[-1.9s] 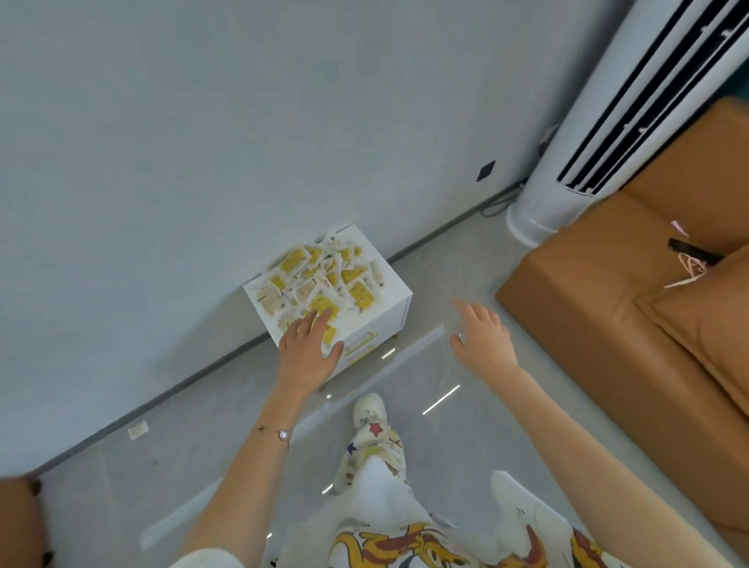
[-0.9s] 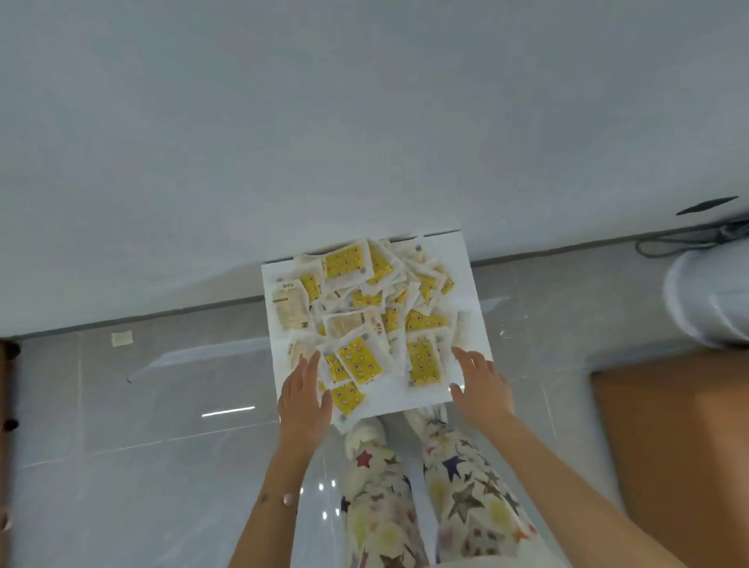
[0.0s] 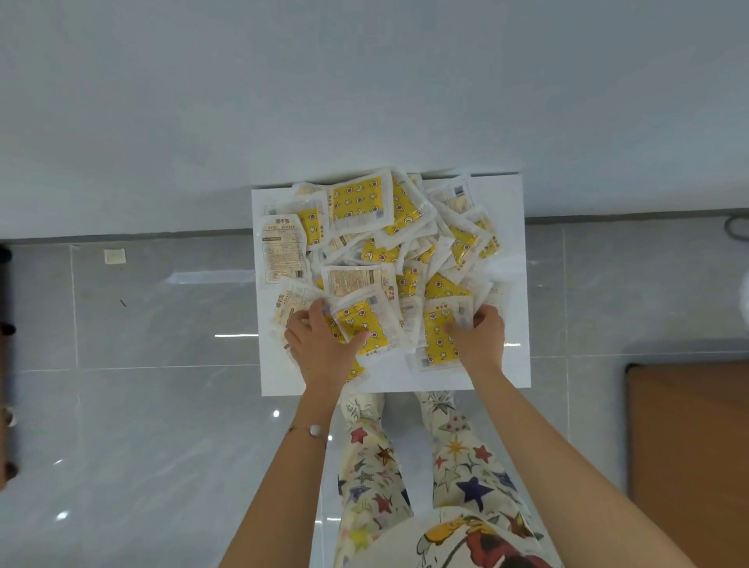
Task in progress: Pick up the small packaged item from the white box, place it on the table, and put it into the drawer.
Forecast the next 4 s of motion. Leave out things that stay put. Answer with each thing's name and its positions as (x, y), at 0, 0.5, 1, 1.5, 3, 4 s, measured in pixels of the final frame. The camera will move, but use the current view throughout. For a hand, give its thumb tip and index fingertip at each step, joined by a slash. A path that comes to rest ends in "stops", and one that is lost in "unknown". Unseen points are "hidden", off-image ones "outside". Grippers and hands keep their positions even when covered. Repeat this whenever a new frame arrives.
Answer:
bunch of yellow-and-white packets: (363, 324) (362, 322) (341, 327) (296, 341) outside outside
bunch of yellow-and-white packets: (445, 334) (478, 322) (473, 314) (476, 315) outside outside
left hand: (368, 331)/(321, 302) (359, 331)/(341, 315) (348, 338)/(320, 313) (305, 348)/(254, 330) outside outside
right hand: (442, 326)/(463, 318) (500, 311)/(509, 308) (493, 309)/(488, 310) (516, 291)/(508, 270) outside outside

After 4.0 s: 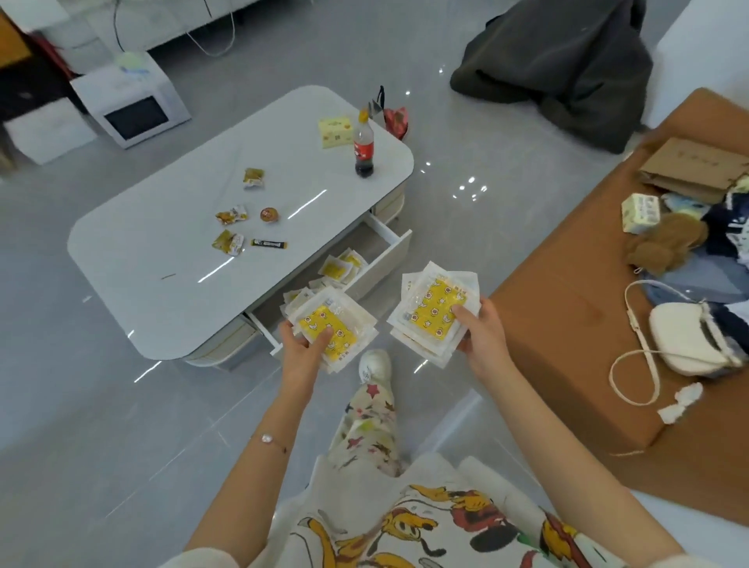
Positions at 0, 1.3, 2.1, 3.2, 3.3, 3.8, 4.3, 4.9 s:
bunch of yellow-and-white packets: (330, 329) (297, 306) (298, 308) (298, 308) (298, 308) hidden hidden hidden
bunch of yellow-and-white packets: (435, 312) (334, 282) (329, 279) (329, 279) (329, 279) hidden hidden hidden
left hand: (329, 329)/(305, 318) (299, 309)/(291, 313) (262, 249)/(237, 245) (219, 385)/(161, 420) (200, 428)/(138, 475) outside outside outside
right hand: (451, 308)/(460, 294) (339, 276)/(340, 273) (309, 212)/(299, 199) (214, 300)/(161, 308) (189, 337)/(131, 352) outside outside outside

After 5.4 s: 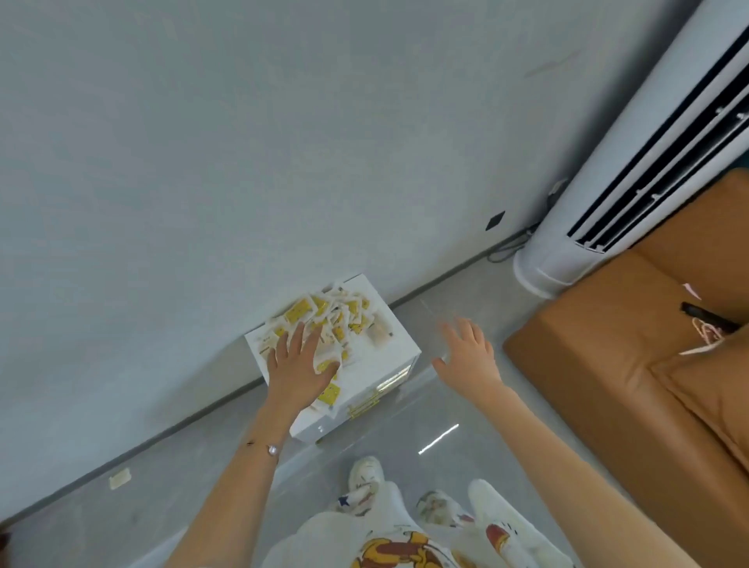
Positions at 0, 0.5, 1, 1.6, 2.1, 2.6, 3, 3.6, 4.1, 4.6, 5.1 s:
bunch of beige and yellow packets: (325, 386) (325, 386) (325, 386) (318, 411) (328, 408) (313, 393) (296, 370) (236, 373) outside outside outside
bunch of yellow-and-white packets: (374, 331) (374, 331) (374, 331) (368, 331) (367, 333) (381, 328) (346, 315) (292, 290) (131, 456) outside outside
left hand: (335, 358)/(316, 323) (305, 346)/(279, 331) (306, 384)/(279, 384) (313, 406)/(291, 444) (326, 405)/(322, 410) (315, 392)/(304, 394) (295, 370)/(285, 372) (242, 374)/(228, 378) outside outside outside
right hand: (438, 353)/(440, 317) (379, 306)/(377, 283) (370, 332)/(384, 310) (367, 324)/(382, 317) (363, 329)/(370, 328) (385, 330)/(387, 325) (353, 312)/(352, 306) (298, 284)/(295, 280) (138, 441)/(134, 432) outside outside

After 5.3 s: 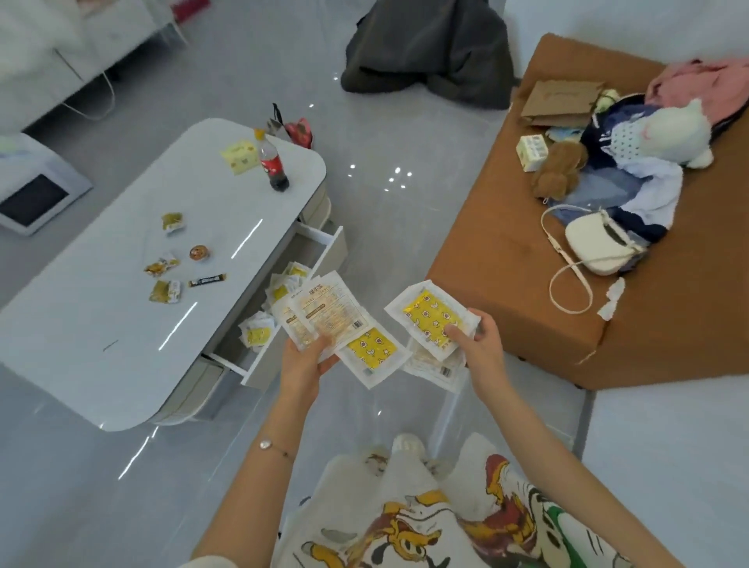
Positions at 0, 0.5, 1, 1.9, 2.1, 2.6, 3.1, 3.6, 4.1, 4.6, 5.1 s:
bunch of beige and yellow packets: (337, 326) (279, 294) (244, 279) (261, 338) (261, 339) (256, 340) (256, 340) hidden hidden hidden hidden
bunch of yellow-and-white packets: (433, 329) (337, 259) (279, 227) (279, 280) (283, 278) (269, 272) (269, 272) hidden hidden hidden hidden
left hand: (330, 336)/(319, 317) (265, 293)/(253, 286) (225, 267)/(215, 268) (254, 328)/(248, 335) (250, 329)/(245, 337) (250, 310)/(230, 318) (187, 265)/(155, 275) (135, 352)/(54, 378) outside outside outside
right hand: (445, 330)/(461, 315) (349, 260)/(358, 253) (293, 235)/(298, 228) (282, 281)/(287, 275) (287, 278)/(289, 271) (278, 271)/(274, 263) (208, 232)/(180, 220) (126, 281)/(66, 286) outside outside outside

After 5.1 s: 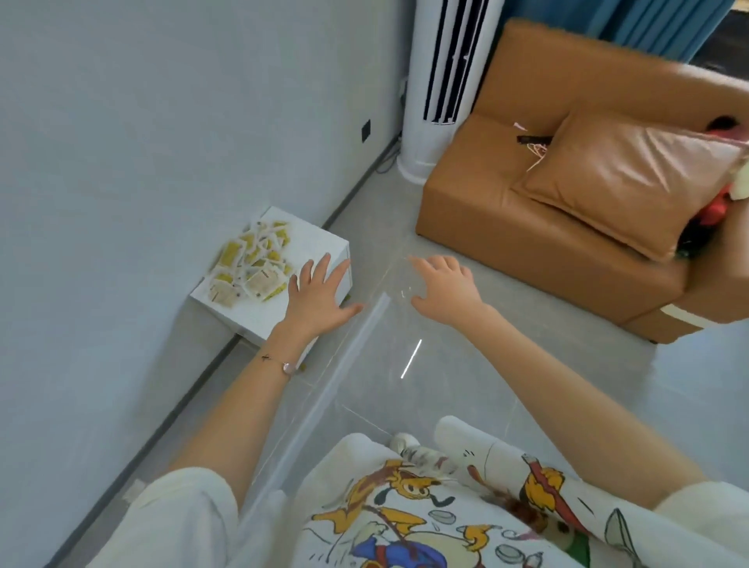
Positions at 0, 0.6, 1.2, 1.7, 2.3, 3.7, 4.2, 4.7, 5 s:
bunch of beige and yellow packets: (222, 288) (222, 288) (222, 288) (222, 288) (227, 286) (232, 276) (206, 262) (202, 312) (177, 407)
bunch of yellow-and-white packets: (280, 234) (280, 234) (280, 234) (280, 234) (290, 236) (292, 223) (250, 221) (194, 250) (157, 329)
left hand: (361, 301)/(345, 255) (261, 239)/(232, 214) (239, 263)/(214, 255) (228, 289)/(207, 292) (226, 286)/(209, 297) (234, 278)/(222, 282) (205, 262)/(192, 265) (202, 315)/(185, 330) (174, 410)/(157, 438)
right hand: (413, 294)/(413, 256) (308, 204)/(297, 179) (284, 209)/(273, 194) (276, 231)/(275, 217) (285, 234)/(287, 225) (295, 221)/(293, 216) (251, 208)/(249, 205) (188, 231)/(173, 224) (148, 311)/(121, 305)

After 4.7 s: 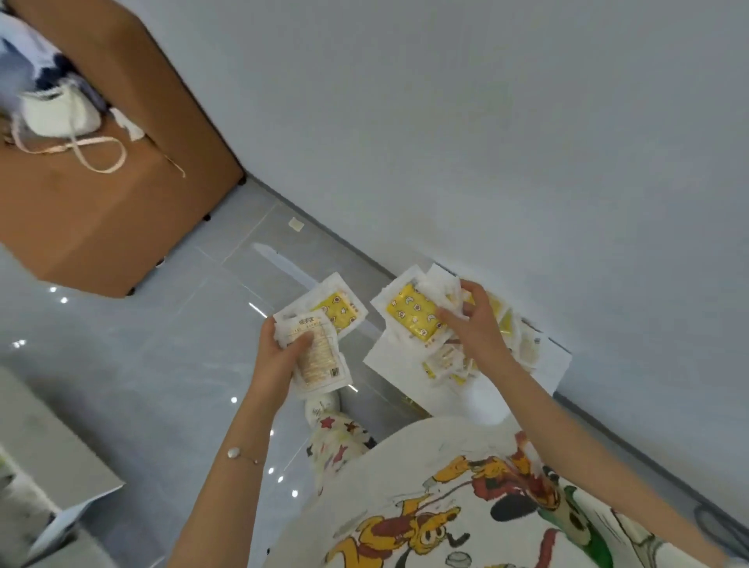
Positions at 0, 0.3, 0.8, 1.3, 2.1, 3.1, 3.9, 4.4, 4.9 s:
bunch of beige and yellow packets: (320, 334) (195, 329) outside outside outside outside (24, 504) stops
bunch of yellow-and-white packets: (418, 309) (287, 293) (98, 251) outside outside outside outside stops
left hand: (311, 336)/(296, 319) (187, 329)/(171, 315) outside outside outside outside outside outside outside
right hand: (435, 307)/(453, 282) (301, 286)/(313, 256) (105, 241)/(125, 211) outside outside outside outside outside outside

